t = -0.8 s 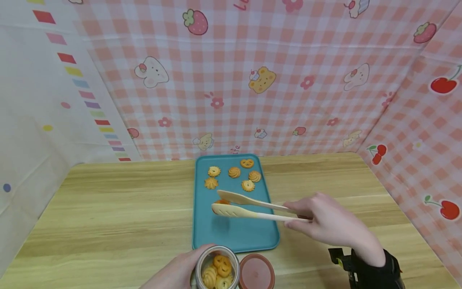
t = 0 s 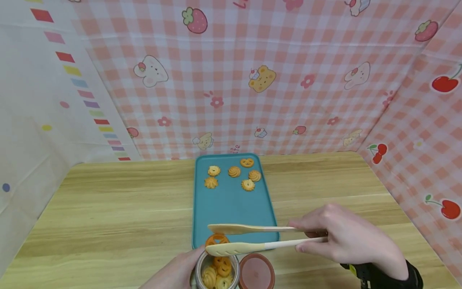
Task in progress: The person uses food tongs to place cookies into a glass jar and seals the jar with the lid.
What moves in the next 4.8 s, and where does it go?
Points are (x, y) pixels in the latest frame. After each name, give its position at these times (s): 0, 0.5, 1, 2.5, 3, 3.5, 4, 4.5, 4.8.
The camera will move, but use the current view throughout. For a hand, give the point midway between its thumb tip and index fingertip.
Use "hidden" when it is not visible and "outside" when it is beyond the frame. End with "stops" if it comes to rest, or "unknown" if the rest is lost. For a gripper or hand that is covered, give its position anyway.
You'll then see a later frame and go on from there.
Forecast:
cream food tongs: (266, 237) (265, 246) (264, 244) (271, 194) (272, 193) (272, 193) (272, 193) (267, 197) (264, 209)
pretzel-shaped cookie: (217, 242) (217, 255) (214, 264) stops
pale ring cookie: (248, 185) (248, 185) (248, 185) (248, 185) (248, 185) (248, 185) (247, 185) (235, 190) (224, 204)
right hand: (288, 236) (287, 241) (285, 239) (286, 201) (286, 201) (286, 201) (285, 200) (282, 203) (281, 216)

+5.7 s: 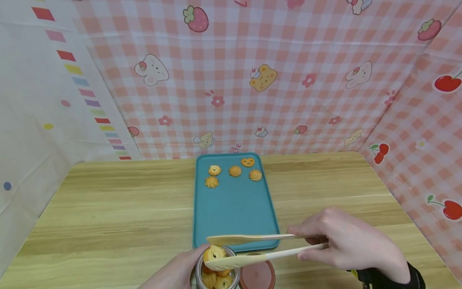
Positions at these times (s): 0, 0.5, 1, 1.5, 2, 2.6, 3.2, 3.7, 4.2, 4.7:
cream food tongs: (266, 246) (265, 253) (262, 246) (262, 222) (272, 193) (276, 187) (276, 183) (275, 184) (273, 186) (271, 189)
pale ring cookie: (214, 255) (213, 265) (225, 279) stops
right hand: (288, 244) (288, 250) (283, 241) (280, 222) (286, 203) (288, 196) stops

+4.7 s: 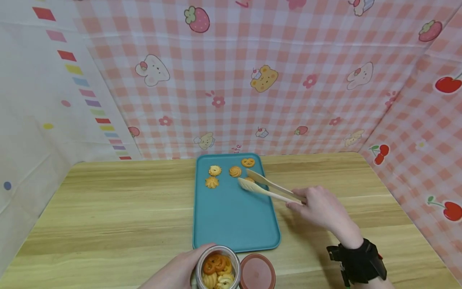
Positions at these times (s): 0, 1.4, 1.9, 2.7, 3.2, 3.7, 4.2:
cream food tongs: (271, 189) (263, 240) (262, 253) (260, 243) (253, 219) (250, 201) (243, 199)
golden swirl cookie: (250, 181) (215, 242) (213, 262) (211, 279) stops
right hand: (285, 197) (283, 239) (283, 249) (280, 240) (271, 221) (266, 207) (258, 206)

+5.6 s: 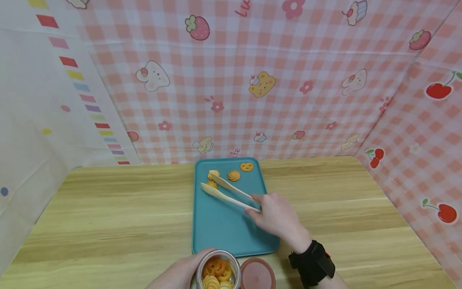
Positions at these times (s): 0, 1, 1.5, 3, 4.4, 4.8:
cream food tongs: (232, 194) (236, 197) (240, 196) (249, 206) (269, 248) (267, 247)
flower-shaped cookie: (212, 185) (214, 189) (216, 189) (219, 202) (219, 258) (216, 266)
right hand: (247, 206) (251, 204) (254, 203) (265, 215) (291, 244) (287, 243)

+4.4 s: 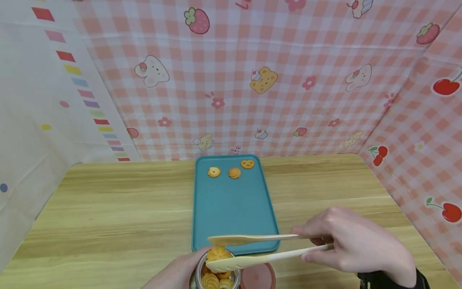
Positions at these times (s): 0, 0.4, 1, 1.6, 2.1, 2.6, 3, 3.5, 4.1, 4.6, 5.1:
cream food tongs: (269, 247) (267, 246) (254, 209) (247, 195) (235, 182) (233, 179) (232, 180) (233, 181) (236, 182) (248, 192) (258, 219)
pale ring cookie: (214, 172) (214, 172) (214, 172) (214, 172) (214, 172) (214, 172) (214, 172) (215, 172) (214, 175) (213, 184) (211, 219)
right hand: (291, 243) (288, 242) (270, 213) (263, 206) (249, 192) (245, 186) (245, 188) (246, 192) (251, 190) (262, 199) (277, 220)

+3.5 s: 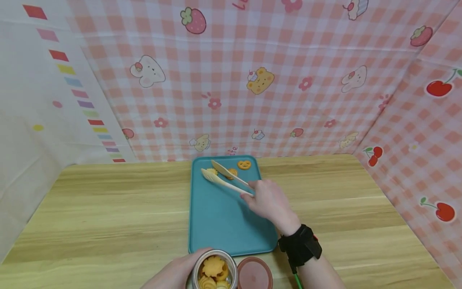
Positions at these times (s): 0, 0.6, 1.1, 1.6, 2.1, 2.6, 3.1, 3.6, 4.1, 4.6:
cream food tongs: (230, 181) (233, 183) (245, 193) (256, 220) (261, 242) (260, 249) (256, 237) (253, 210) (256, 185) (251, 180)
pale ring cookie: (212, 173) (211, 176) (210, 186) (208, 220) (209, 252) (212, 263) stops
right hand: (243, 193) (248, 191) (259, 199) (274, 220) (282, 235) (282, 243) (277, 232) (269, 211) (267, 192) (263, 190)

